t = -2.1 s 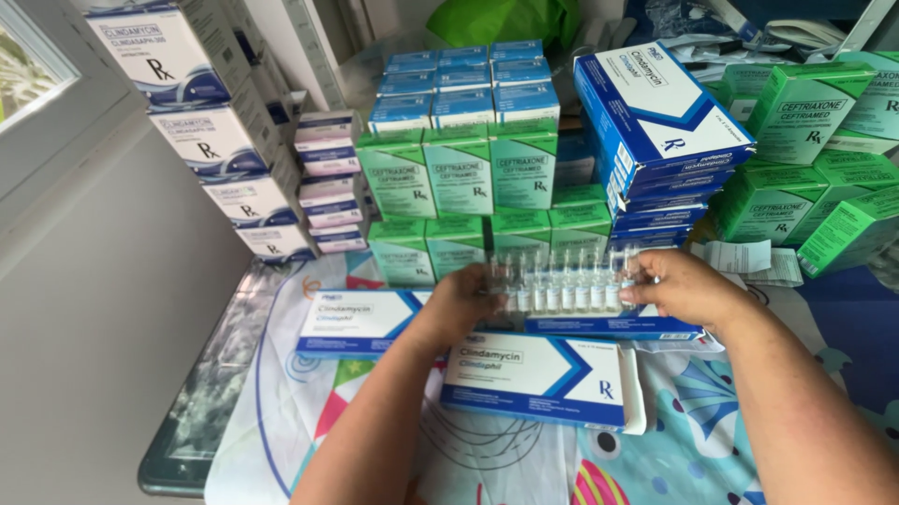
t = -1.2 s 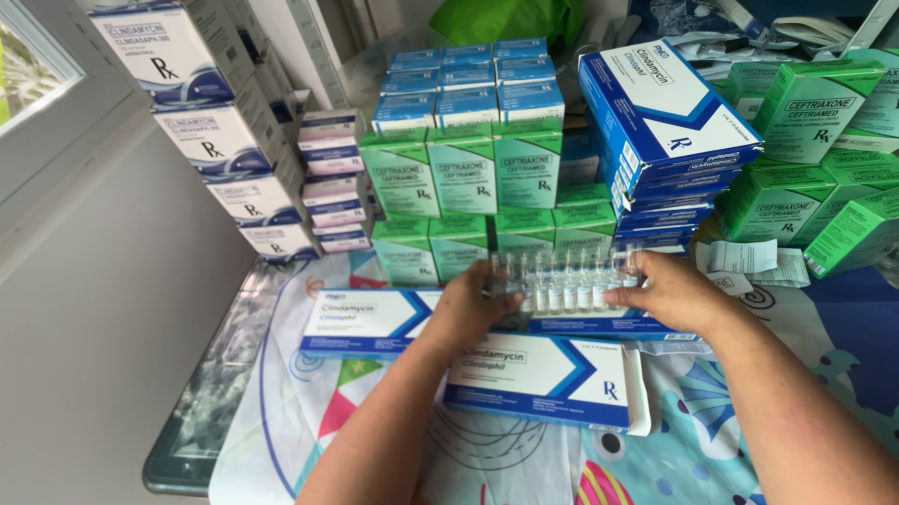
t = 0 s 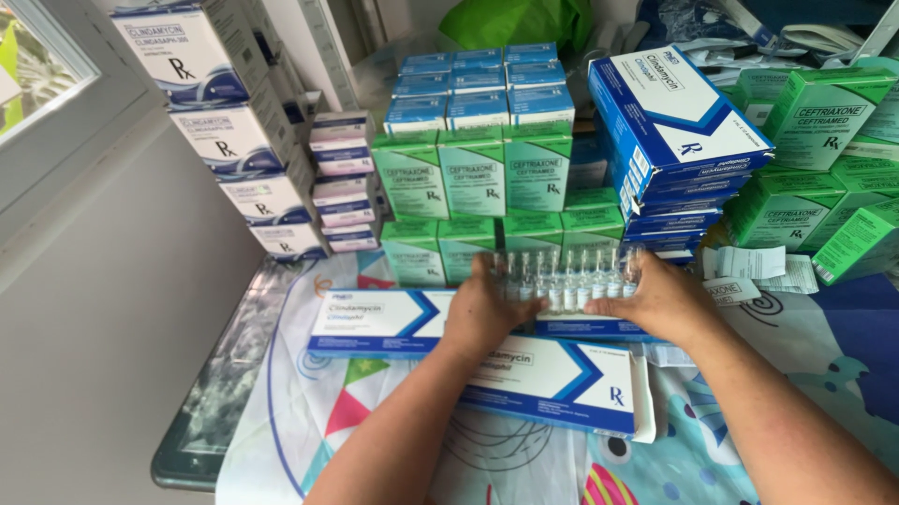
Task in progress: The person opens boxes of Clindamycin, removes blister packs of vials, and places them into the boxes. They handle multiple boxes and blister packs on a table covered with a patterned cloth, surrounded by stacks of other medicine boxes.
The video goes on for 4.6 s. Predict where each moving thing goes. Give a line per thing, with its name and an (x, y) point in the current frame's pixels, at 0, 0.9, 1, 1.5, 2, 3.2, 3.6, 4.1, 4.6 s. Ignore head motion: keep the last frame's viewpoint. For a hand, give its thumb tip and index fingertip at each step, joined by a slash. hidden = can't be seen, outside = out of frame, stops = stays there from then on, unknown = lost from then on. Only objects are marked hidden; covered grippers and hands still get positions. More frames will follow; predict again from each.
folded white paper leaflet: (673, 355) (674, 357) (681, 352) (719, 325) (709, 328) (715, 344) (711, 346) (705, 348) (700, 350)
left hand: (544, 304)/(492, 261) (541, 295)/(492, 261) (537, 292)/(490, 258) (540, 305)/(491, 261) (540, 302)/(491, 258) (538, 303)/(490, 258) (540, 301)/(491, 258) (540, 303)/(488, 256) (507, 267)/(503, 266)
right hand: (585, 310)/(619, 266) (604, 297)/(620, 276) (589, 330)/(566, 289) (612, 319)/(567, 259) (604, 330)/(550, 274) (611, 344)/(554, 288) (611, 353)/(573, 311) (606, 335)/(575, 269) (638, 287)/(660, 278)

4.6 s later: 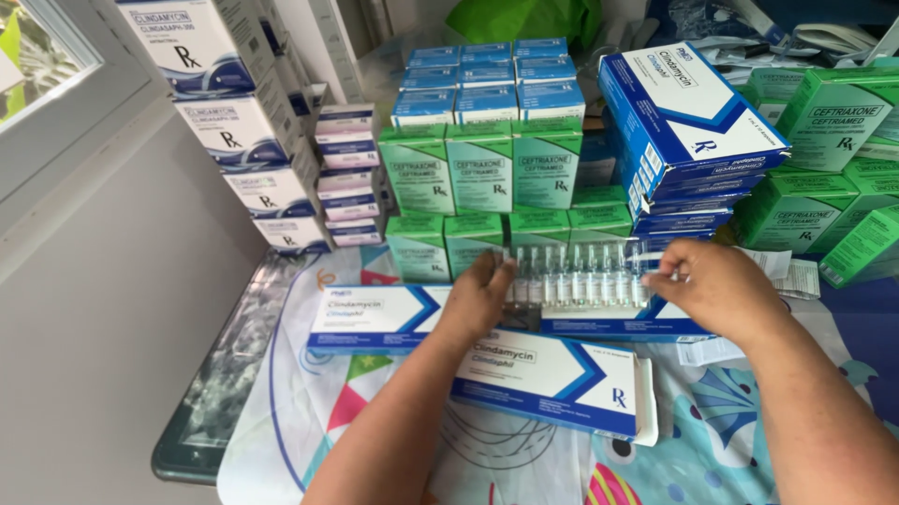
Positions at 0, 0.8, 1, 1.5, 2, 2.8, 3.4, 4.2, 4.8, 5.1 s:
clear blister tray of glass ampoules: (577, 278) (576, 275) (573, 281) (573, 277) (574, 277) (572, 275) (583, 293) (577, 300) stops
folded white paper leaflet: (707, 351) (703, 354) (702, 354) (690, 350) (680, 352) (682, 353) (682, 321) (653, 259) stops
left hand: (512, 263)/(508, 263) (526, 295)/(517, 265) (533, 309)/(509, 261) (532, 310)/(501, 257) (532, 294)/(500, 257) (536, 294)/(497, 251) (533, 286)/(516, 259) (515, 272)/(512, 270) stops
right hand: (644, 286)/(666, 278) (633, 294)/(639, 297) (625, 295)/(645, 301) (623, 304)/(622, 286) (607, 310)/(630, 286) (614, 311)/(631, 277) (644, 250)/(633, 260) (661, 274)/(648, 254) stops

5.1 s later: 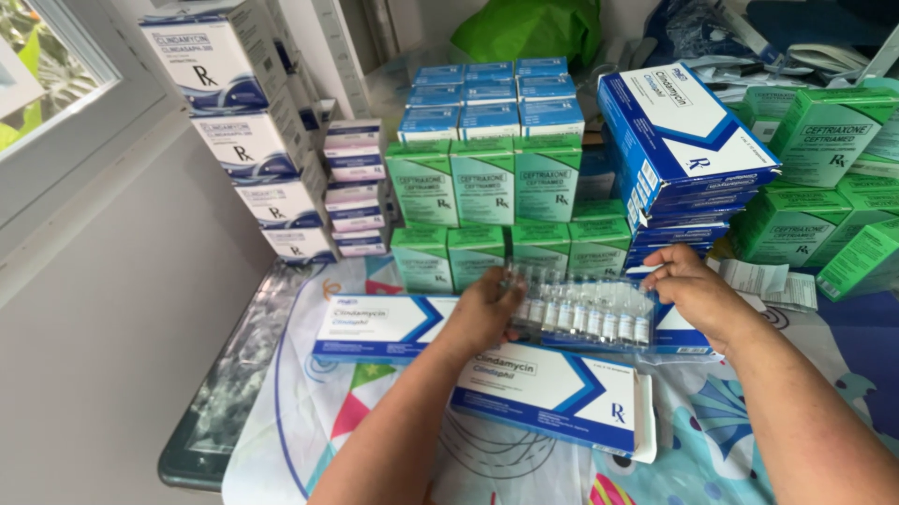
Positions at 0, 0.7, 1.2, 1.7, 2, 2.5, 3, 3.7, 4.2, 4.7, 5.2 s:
clear blister tray of glass ampoules: (579, 309) (580, 311) (579, 309) (574, 295) (574, 294) (573, 295) (586, 323) (586, 323) (609, 323) (609, 327) (630, 315)
folded white paper leaflet: (650, 269) (650, 271) (649, 271) (663, 272) (643, 299) (642, 296) (594, 268) (570, 298) (610, 305) (611, 316) (630, 293)
left hand: (524, 285)/(518, 282) (528, 294)/(518, 280) (532, 302)/(515, 275) (531, 294)/(511, 267) (534, 296)/(514, 272) (534, 305)/(514, 267) (536, 286)/(508, 256) (553, 306)/(552, 290) (571, 363)/(553, 276) (561, 362)/(558, 274) (568, 355)/(547, 295)
right hand: (660, 288)/(647, 266) (655, 288)/(645, 268) (667, 293)/(651, 265) (663, 294)/(655, 263) (625, 279)/(640, 248) (652, 254)/(666, 232) (642, 266)/(644, 240) (591, 305)/(599, 248) (626, 300)/(626, 281) (629, 315)/(660, 267) (650, 289)/(649, 275)

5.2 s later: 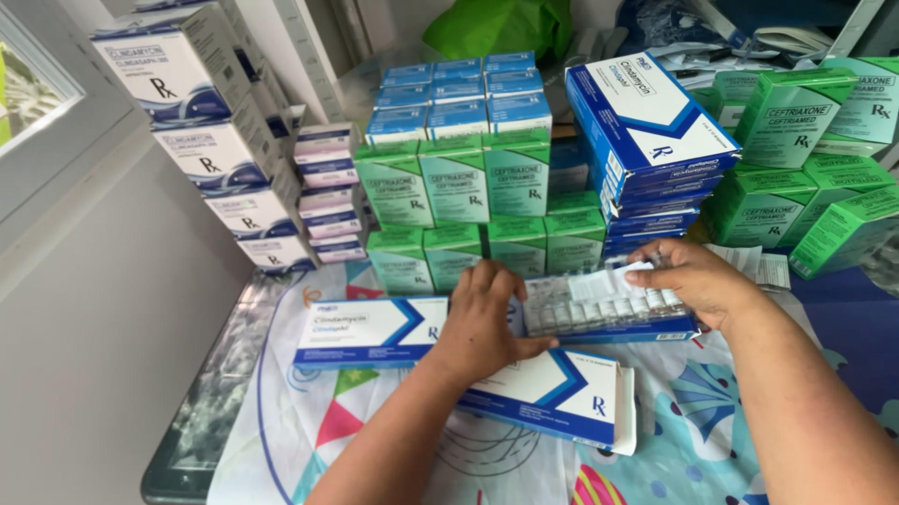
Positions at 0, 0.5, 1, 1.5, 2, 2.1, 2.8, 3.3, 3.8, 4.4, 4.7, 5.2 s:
clear blister tray of glass ampoules: (607, 304) (632, 306) (661, 299) (668, 292) (657, 313) (654, 311) (662, 297) (662, 294) (654, 278) (654, 301) (608, 319) (600, 318)
open blue and white Clindamycin box: (531, 390) (539, 417) (517, 331) (480, 323) (484, 320) (484, 320) (489, 321) (488, 323) (486, 313) (488, 316) stops
folded white paper leaflet: (610, 282) (639, 270) (651, 264) (683, 250) (659, 273) (657, 271) (670, 254) (675, 250) (672, 245) (658, 265) (590, 299) (611, 276)
left hand: (548, 347)/(524, 289) (527, 469)/(571, 336) (506, 399)/(525, 280) (496, 375)/(500, 274) (499, 368)/(504, 271) (499, 370)/(504, 271) (503, 375)/(510, 270) (500, 379)/(512, 271) (505, 365)/(502, 263) (502, 365)/(512, 266) (512, 367)/(517, 266) (509, 367)/(507, 272)
right hand: (628, 277)/(628, 263) (659, 268)/(658, 263) (676, 259)/(667, 256) (710, 245)/(696, 237) (682, 271)/(668, 262) (683, 268)/(672, 261) (696, 248)/(682, 239) (701, 247)/(687, 238) (697, 242)/(689, 229) (682, 259)/(675, 248) (602, 295)/(590, 274) (634, 265)/(635, 249)

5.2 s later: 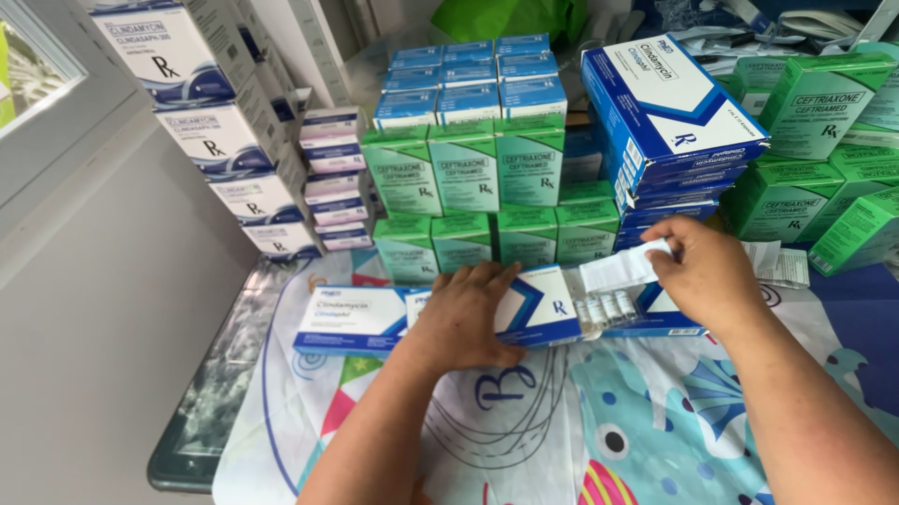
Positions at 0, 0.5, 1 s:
folded white paper leaflet: (622, 268) (603, 277) (587, 274)
right hand: (647, 257)/(648, 240) (610, 272)/(612, 255) (620, 279)/(625, 271)

